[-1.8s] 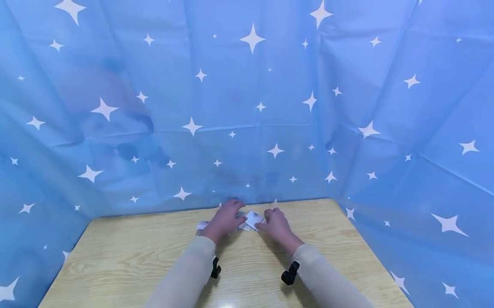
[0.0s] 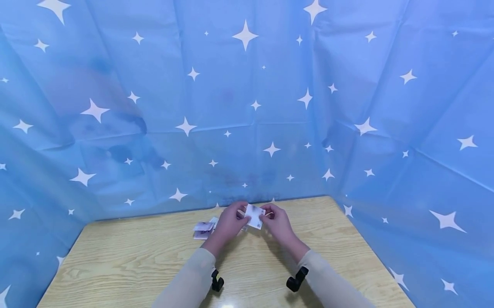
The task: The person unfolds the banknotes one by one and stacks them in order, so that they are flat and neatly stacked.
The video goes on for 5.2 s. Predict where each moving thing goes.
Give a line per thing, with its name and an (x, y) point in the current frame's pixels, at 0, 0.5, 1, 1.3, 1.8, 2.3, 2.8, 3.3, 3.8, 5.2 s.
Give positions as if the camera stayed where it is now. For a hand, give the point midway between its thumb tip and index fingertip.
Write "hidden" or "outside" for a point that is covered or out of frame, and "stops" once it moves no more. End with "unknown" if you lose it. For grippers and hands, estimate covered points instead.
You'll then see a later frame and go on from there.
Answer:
blue 10-yuan banknote: (254, 216) (248, 228) (237, 247) (234, 248) (231, 244) (233, 248) (232, 255) stops
left hand: (255, 211) (248, 223) (239, 240) (235, 241) (232, 239) (235, 247) (237, 243) (237, 243) (239, 244) (228, 243)
right hand: (265, 214) (260, 225) (247, 240) (245, 244) (246, 245) (247, 240) (242, 244) (242, 243) (243, 243) (253, 239)

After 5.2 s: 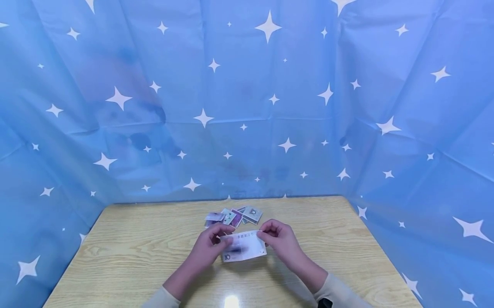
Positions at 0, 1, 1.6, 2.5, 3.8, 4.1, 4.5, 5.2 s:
left hand: (240, 236) (237, 237) (238, 243) (237, 242) (226, 225) (221, 217) (218, 211) (220, 218)
right hand: (265, 234) (260, 235) (257, 240) (258, 241) (252, 229) (243, 220) (229, 214) (225, 220)

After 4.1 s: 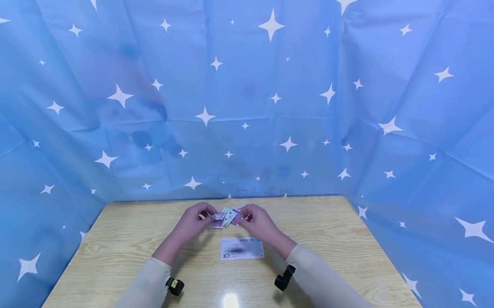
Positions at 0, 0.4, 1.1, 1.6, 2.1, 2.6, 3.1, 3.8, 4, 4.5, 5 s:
purple 5-yuan banknote: (218, 220) (218, 220) (217, 220) (217, 218) (217, 217) (219, 211) (226, 213) (233, 226) stops
left hand: (222, 216) (219, 210) (221, 217) (221, 217) (221, 210) (221, 205) (227, 212) (236, 218) stops
right hand: (243, 219) (230, 213) (226, 219) (225, 218) (226, 213) (231, 212) (238, 208) (240, 217) (243, 218) (248, 220) (248, 220)

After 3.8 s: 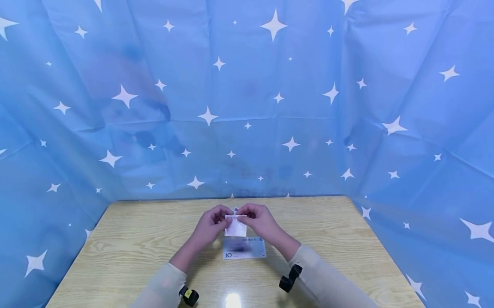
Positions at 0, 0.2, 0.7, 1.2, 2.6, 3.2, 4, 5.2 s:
purple 5-yuan banknote: (235, 226) (236, 226) (237, 225) (239, 225) (241, 226) (241, 227) (242, 230) (244, 247)
left hand: (238, 218) (238, 219) (239, 218) (241, 218) (239, 220) (237, 220) (240, 224) (241, 241)
right hand: (243, 217) (245, 217) (250, 220) (251, 220) (261, 218) (262, 216) (260, 222) (261, 238)

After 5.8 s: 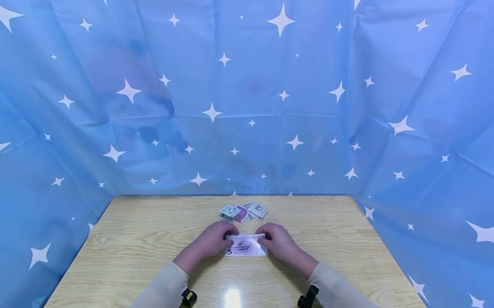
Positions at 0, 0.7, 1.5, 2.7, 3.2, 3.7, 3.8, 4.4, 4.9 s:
left hand: (242, 239) (241, 240) (241, 240) (237, 206) stops
right hand: (263, 238) (262, 240) (262, 239) (241, 211) (239, 214) (240, 216) (240, 215) (240, 211) (243, 210)

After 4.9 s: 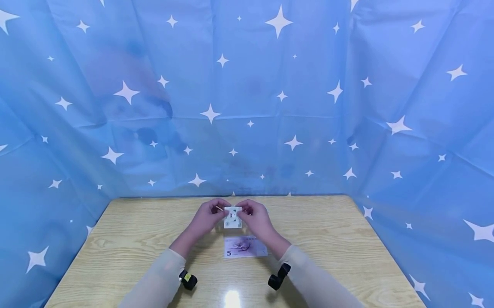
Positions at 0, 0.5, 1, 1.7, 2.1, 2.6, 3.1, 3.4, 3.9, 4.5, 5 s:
pale green banknote: (232, 217) (234, 217) (236, 217) (240, 218) (240, 223) (238, 222) (237, 223) (239, 222) (238, 224) (244, 222) (242, 226)
left hand: (235, 210) (236, 211) (236, 210) (240, 221) (244, 215) (243, 215) (244, 215) (245, 216) (245, 217) (240, 216) (240, 220)
right hand: (242, 211) (247, 214) (248, 219) (252, 212) (249, 216) (250, 218) (249, 219) (251, 218) (252, 219) (258, 217) (263, 218)

